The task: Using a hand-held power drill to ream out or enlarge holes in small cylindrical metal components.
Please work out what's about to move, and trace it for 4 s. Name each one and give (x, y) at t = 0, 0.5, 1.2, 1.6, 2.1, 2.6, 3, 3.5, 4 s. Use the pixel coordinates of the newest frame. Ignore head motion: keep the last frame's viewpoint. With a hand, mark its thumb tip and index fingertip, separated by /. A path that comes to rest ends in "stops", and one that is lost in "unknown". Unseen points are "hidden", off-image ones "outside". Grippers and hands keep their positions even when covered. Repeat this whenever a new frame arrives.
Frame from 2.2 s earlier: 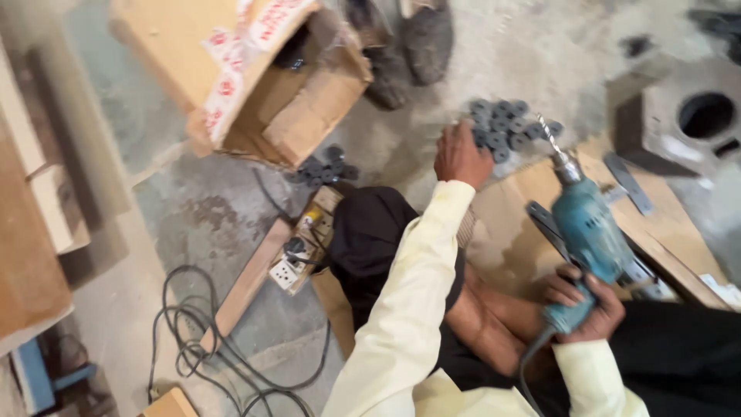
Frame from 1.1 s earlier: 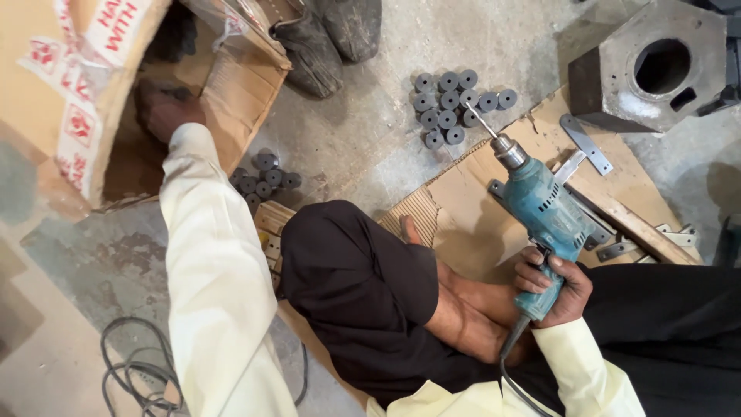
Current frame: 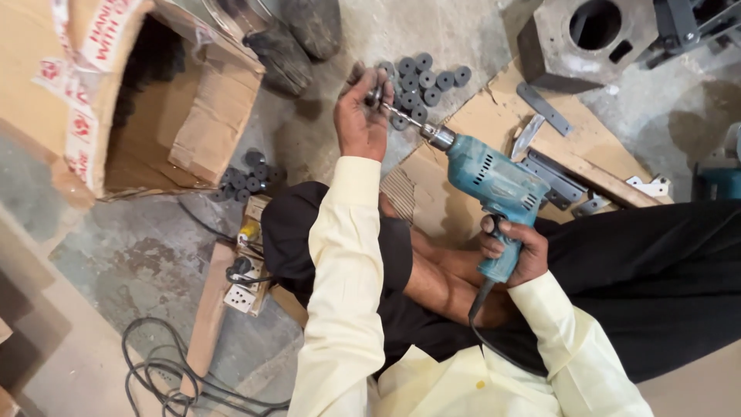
small dark metal bushing: (375, 97) (379, 101) (382, 104) (385, 106) (401, 113) (403, 115) (398, 113) (422, 121) (399, 110)
left hand: (369, 75)/(363, 69) (355, 68)/(369, 89) (380, 71)/(371, 77) (384, 73)/(374, 95) (401, 80)/(391, 79) (408, 84)/(396, 82) (402, 82)/(396, 85) (424, 96)/(414, 86) (404, 79)/(400, 84)

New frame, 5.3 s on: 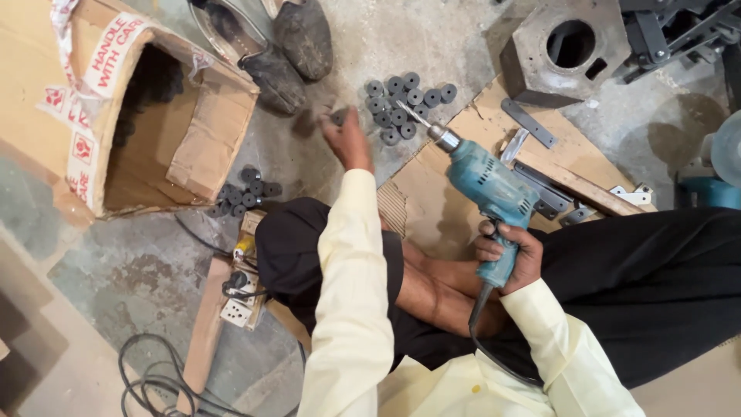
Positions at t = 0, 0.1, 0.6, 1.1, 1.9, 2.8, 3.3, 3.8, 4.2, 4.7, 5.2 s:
teal power drill: (493, 189) (493, 189) (500, 189) (511, 187) (491, 188) stops
small dark metal bushing: hidden hidden hidden hidden (304, 134) (372, 124) (407, 138) (405, 136) (387, 131) (411, 141) (400, 135)
left hand: (350, 106)/(336, 99) (358, 118)/(343, 110) (345, 120)/(331, 96) (211, 105)/(180, 82) (296, 123)/(296, 112) (370, 94)/(360, 106) (406, 110)/(394, 107) (401, 103)/(391, 95) (392, 104)/(386, 95) (408, 111)/(398, 101) (402, 109)/(393, 101)
right hand: (505, 231)/(490, 218) (506, 232)/(491, 221) (519, 233)/(505, 220) (530, 234)/(514, 229) (509, 232)/(492, 223) (500, 232)/(484, 225) (500, 229)/(484, 221) (501, 230)/(485, 220) (503, 231)/(487, 221) (500, 228)/(484, 222) (503, 232)/(488, 227)

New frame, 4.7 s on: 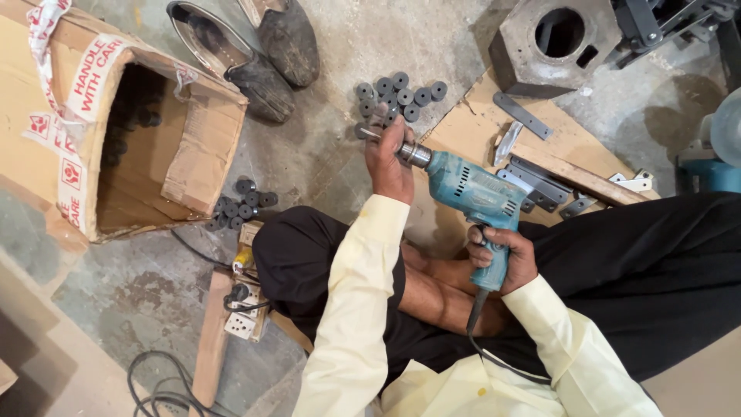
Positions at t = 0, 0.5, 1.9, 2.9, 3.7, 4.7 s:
teal power drill: (477, 195) (482, 195) (471, 198) (494, 195) (514, 194) (485, 201)
small dark metal bushing: (399, 148) (389, 143) (345, 134) (363, 122) hidden hidden
left hand: (395, 119)/(384, 108) (389, 117)/(380, 108) (330, 113)/(331, 117) (361, 124)/(351, 114) (182, 113)/(159, 114) (309, 99)/(304, 89)
right hand: (492, 231)/(477, 225) (496, 235)/(481, 230) (489, 236)/(474, 230) (512, 239)/(497, 225) (537, 237)/(513, 230) (501, 245)/(486, 236)

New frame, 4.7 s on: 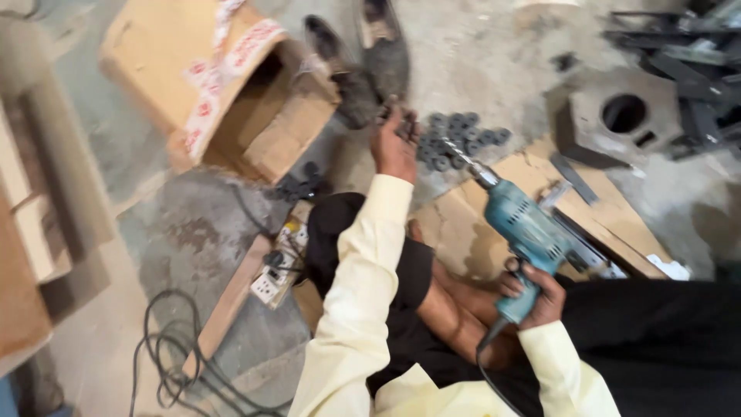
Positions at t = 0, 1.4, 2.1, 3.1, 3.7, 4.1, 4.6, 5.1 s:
teal power drill: (524, 227) (522, 219) (522, 220) (520, 221) (518, 220) (518, 221) (524, 223) (540, 223)
small dark metal bushing: (402, 124) (443, 150) (447, 154) (449, 154) (452, 158) (446, 155) (403, 130) (436, 129)
left hand: (395, 108)/(393, 99) (449, 123)/(441, 131) (452, 126)/(447, 122) (455, 130)/(449, 117) (459, 131)/(455, 115) (452, 127)/(449, 116) (399, 115)/(389, 105) (444, 136)/(436, 118)
right hand: (532, 269)/(519, 260) (529, 256)/(515, 246) (531, 256)/(517, 248) (531, 256)/(516, 247) (528, 258)/(512, 252) (528, 258)/(513, 251) (533, 261)/(517, 251) (546, 262)/(533, 257)

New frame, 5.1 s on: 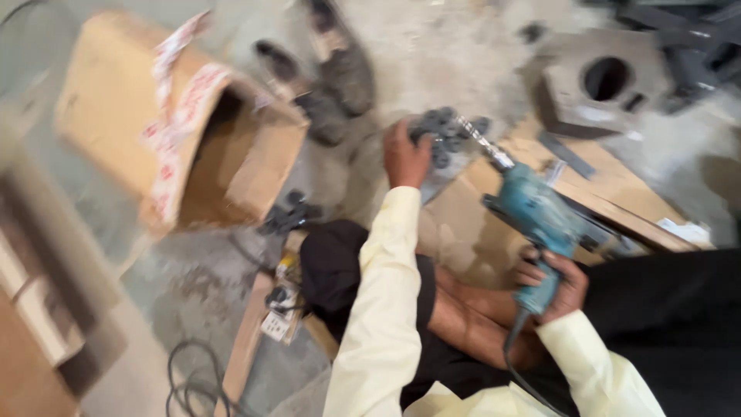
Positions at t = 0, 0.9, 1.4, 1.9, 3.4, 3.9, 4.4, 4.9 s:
teal power drill: (540, 214) (566, 214) (536, 206) (532, 219) (520, 221) (526, 220) (521, 217) (520, 217)
small dark metal bushing: hidden hidden hidden (370, 150) (444, 169) (435, 164) stops
left hand: (425, 138)/(412, 120) (242, 141)/(225, 140) (223, 141)/(204, 143) (375, 159)/(369, 143) (444, 140)/(436, 141) (437, 135)/(431, 122) (441, 141)/(440, 125) (439, 131)/(435, 117)
right hand: (552, 256)/(537, 251) (581, 256)/(569, 260) (556, 256)/(541, 246) (547, 266)/(530, 256) (532, 263)/(518, 255) (536, 262)/(518, 250) stops

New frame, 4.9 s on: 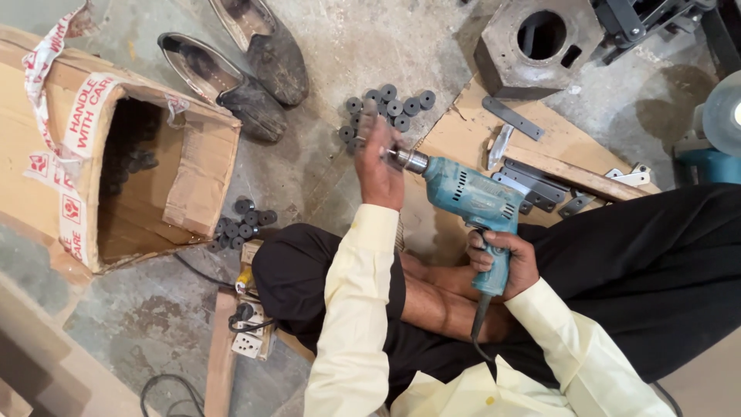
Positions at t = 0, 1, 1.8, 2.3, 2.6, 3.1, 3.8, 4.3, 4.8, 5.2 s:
teal power drill: (472, 197) (493, 190) (495, 195) (494, 196) (486, 197) (482, 212) (474, 216) (473, 215) (489, 206) (479, 212)
small dark metal bushing: (383, 152) (386, 129) hidden hidden hidden hidden hidden hidden hidden hidden
small dark metal bushing: hidden hidden hidden hidden (189, 175) (331, 153) (350, 161) (347, 157) (354, 158) (352, 148)
left hand: (378, 121)/(373, 105) (400, 130)/(386, 103) (184, 165)/(151, 159) (185, 164)/(155, 161) (163, 166)/(174, 158) (315, 130)/(320, 134) (335, 131)/(332, 138) (340, 129)/(332, 124) (338, 134)/(338, 141) (363, 141)/(360, 137)
right hand: (493, 236)/(478, 233) (510, 234)/(495, 227) (517, 243)/(504, 236) (514, 244)/(502, 240) (508, 244)/(492, 236) (498, 259)/(480, 246) (490, 259)/(472, 247) (492, 257)/(475, 247) (507, 254)/(488, 248) (493, 257)/(477, 240)

